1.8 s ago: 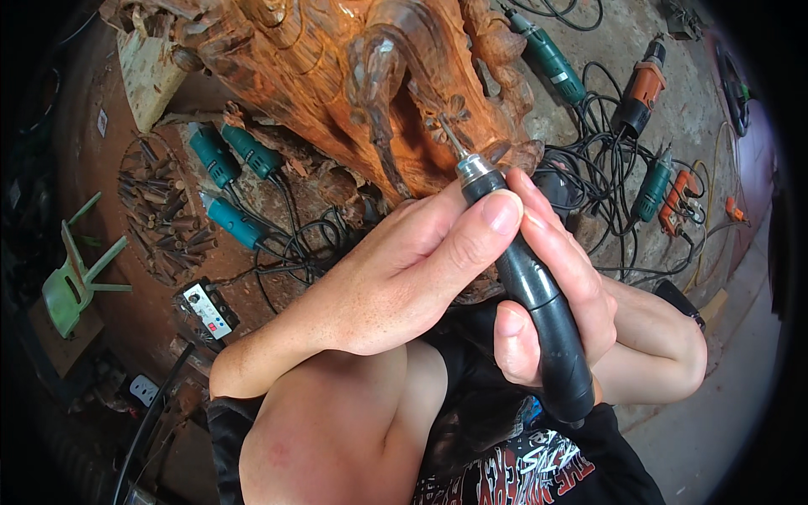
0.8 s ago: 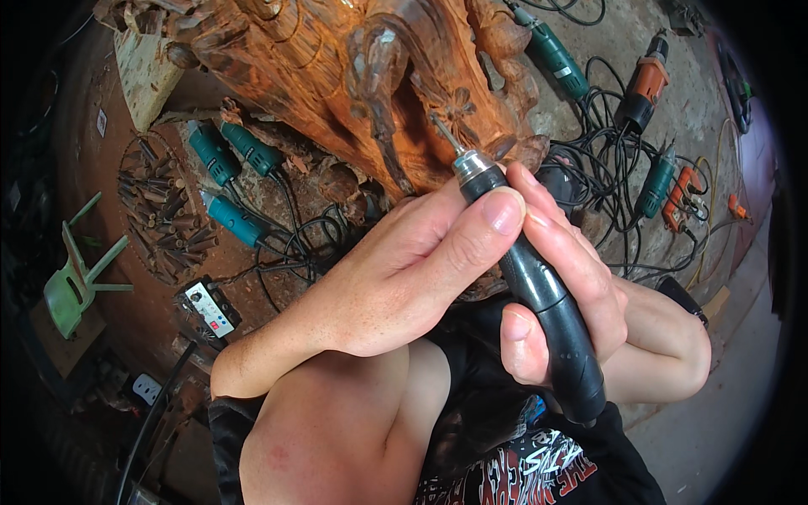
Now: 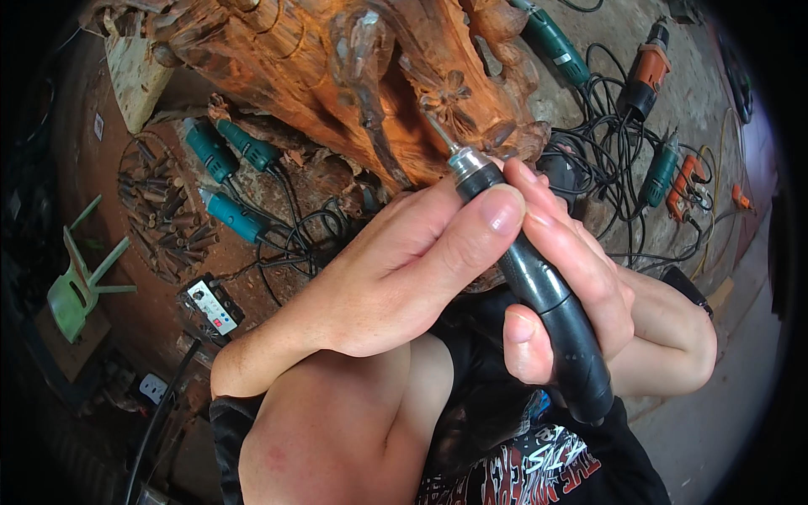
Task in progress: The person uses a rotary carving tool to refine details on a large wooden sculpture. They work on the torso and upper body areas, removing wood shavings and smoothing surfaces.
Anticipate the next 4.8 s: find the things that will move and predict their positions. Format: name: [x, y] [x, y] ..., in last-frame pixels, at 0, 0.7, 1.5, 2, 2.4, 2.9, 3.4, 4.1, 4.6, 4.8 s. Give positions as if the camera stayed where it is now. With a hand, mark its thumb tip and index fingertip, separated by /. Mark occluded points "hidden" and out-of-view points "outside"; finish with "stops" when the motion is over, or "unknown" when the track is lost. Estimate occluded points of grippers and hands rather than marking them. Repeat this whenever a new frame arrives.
black rotary carving tool: [532, 274] [532, 272] [538, 278] [541, 268] stops
left hand: [507, 196]/[544, 208] [503, 182]/[548, 205] [512, 197]/[545, 203] [516, 183]/[555, 211] [514, 178]/[554, 210] [514, 186]/[540, 216] [520, 188]/[542, 205] [522, 195]/[541, 213] [533, 193]/[541, 220] [527, 186]/[541, 207]
right hand: [510, 332]/[535, 200] [509, 310]/[533, 201] [515, 316]/[538, 202] [523, 316]/[541, 193] [524, 303]/[542, 188] [528, 307]/[547, 185] [530, 286]/[552, 180] [526, 292]/[547, 188] [530, 325]/[542, 197] [528, 327]/[543, 199]

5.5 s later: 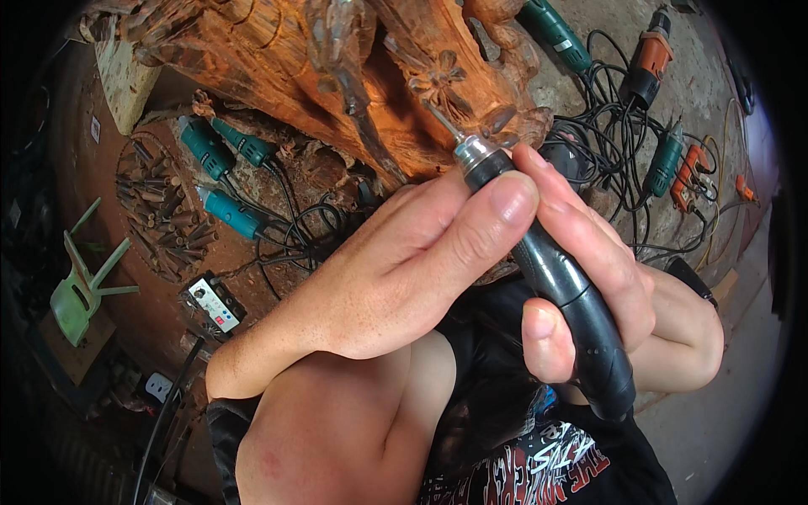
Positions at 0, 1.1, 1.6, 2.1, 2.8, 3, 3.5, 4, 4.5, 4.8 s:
black rotary carving tool: [549, 268] [554, 273] [556, 275] [553, 270] [583, 249] [580, 240] [579, 228] stops
left hand: [510, 166]/[543, 189] [514, 186]/[537, 190] [518, 187]/[543, 203] [517, 167]/[538, 177] [568, 167]/[581, 170] [554, 164]/[570, 150] [555, 141]/[560, 111] [555, 148]/[559, 114] [557, 146]/[563, 120] [563, 143]/[567, 123]
right hand: [534, 327]/[549, 187] [539, 328]/[549, 192] [546, 313]/[560, 188] [541, 325]/[553, 187] [556, 318]/[583, 180] [553, 284]/[579, 155] [550, 255]/[572, 145] [570, 263]/[598, 142] [569, 260]/[600, 145] [562, 255]/[588, 142]

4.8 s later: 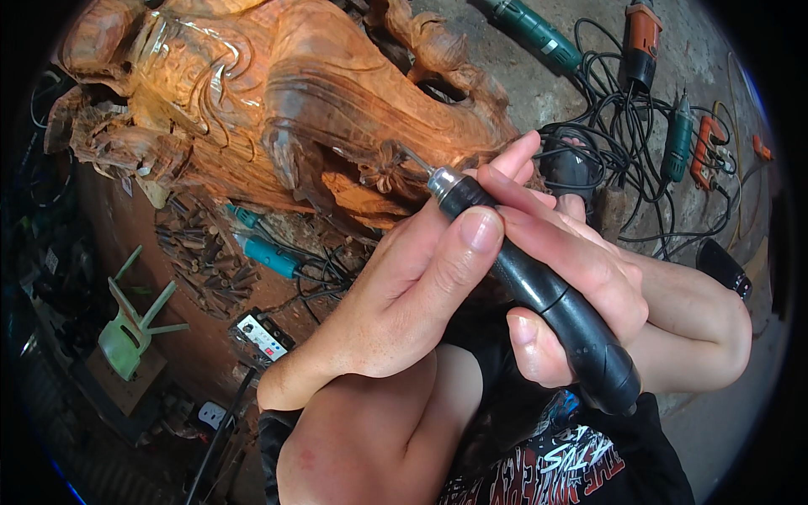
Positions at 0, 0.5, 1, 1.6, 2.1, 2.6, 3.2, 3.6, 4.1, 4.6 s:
black rotary carving tool: [528, 278] [527, 285] [524, 284] [520, 294] [525, 287] [528, 291] [535, 290] [539, 326] [523, 330] [521, 338]
left hand: [483, 218]/[525, 164] [477, 231]/[522, 146] [475, 235]/[521, 150] [469, 247]/[515, 156] [488, 228]/[519, 162] [493, 216]/[519, 163] [495, 219]/[527, 174] [515, 286]/[553, 239] [500, 276]/[537, 260] [471, 271]/[536, 253]
right hand: [515, 302]/[515, 206] [520, 306]/[527, 214] [509, 309]/[507, 219] [513, 313]/[510, 223] [518, 307]/[529, 202] [522, 308]/[530, 207] [523, 317]/[532, 204] [514, 360]/[527, 267] [498, 346]/[509, 275] [489, 357]/[491, 280]

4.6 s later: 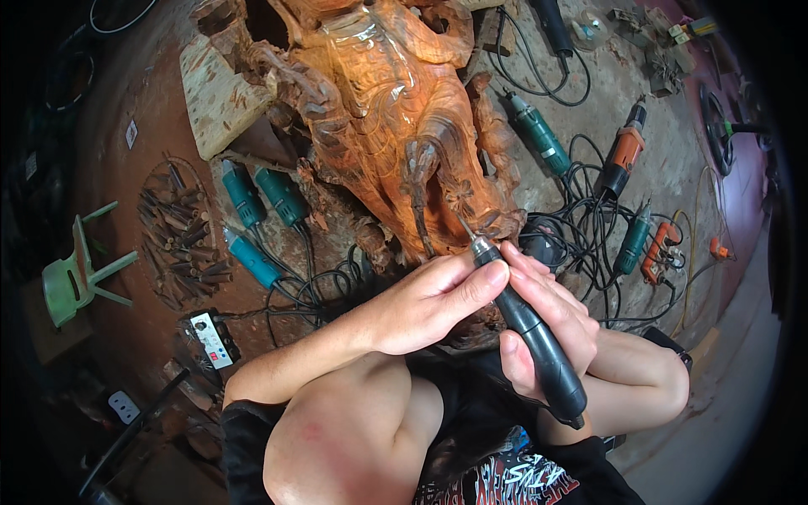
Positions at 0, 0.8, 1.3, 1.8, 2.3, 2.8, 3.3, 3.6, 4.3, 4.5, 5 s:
black rotary carving tool: [523, 317] [530, 301] [534, 295] [526, 294] [526, 300] [525, 294] [534, 292] [533, 290] [543, 282] [547, 278] [546, 276]
left hand: [501, 265]/[527, 275] [492, 237]/[512, 284] [495, 235]/[523, 267] [484, 216]/[522, 256] [496, 234]/[513, 285] [490, 228]/[513, 275] [492, 230]/[522, 264] [493, 228]/[530, 251] [508, 219]/[546, 240] [510, 215]/[548, 236] [514, 210]/[549, 236]
right hand: [501, 328]/[514, 269] [501, 308]/[511, 243] [521, 311]/[520, 232] [515, 308]/[518, 226] [514, 319]/[517, 238] [513, 307]/[516, 234] [512, 309]/[522, 231] [513, 309]/[522, 228] [530, 300]/[533, 221] [534, 297]/[536, 217] [539, 290]/[539, 215]

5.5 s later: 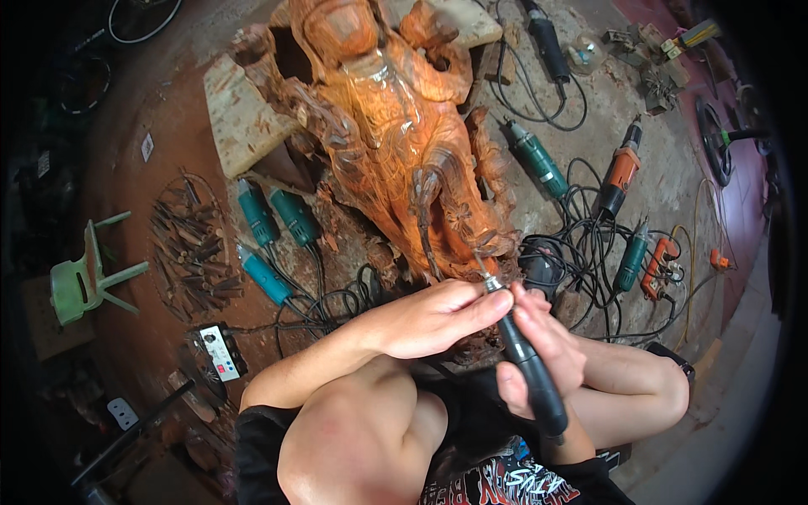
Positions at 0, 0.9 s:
black rotary carving tool: [519, 343] [623, 332]
left hand: [505, 294]/[528, 307] [289, 324]/[290, 320]
right hand: [496, 359]/[514, 305] [627, 331]/[641, 275]

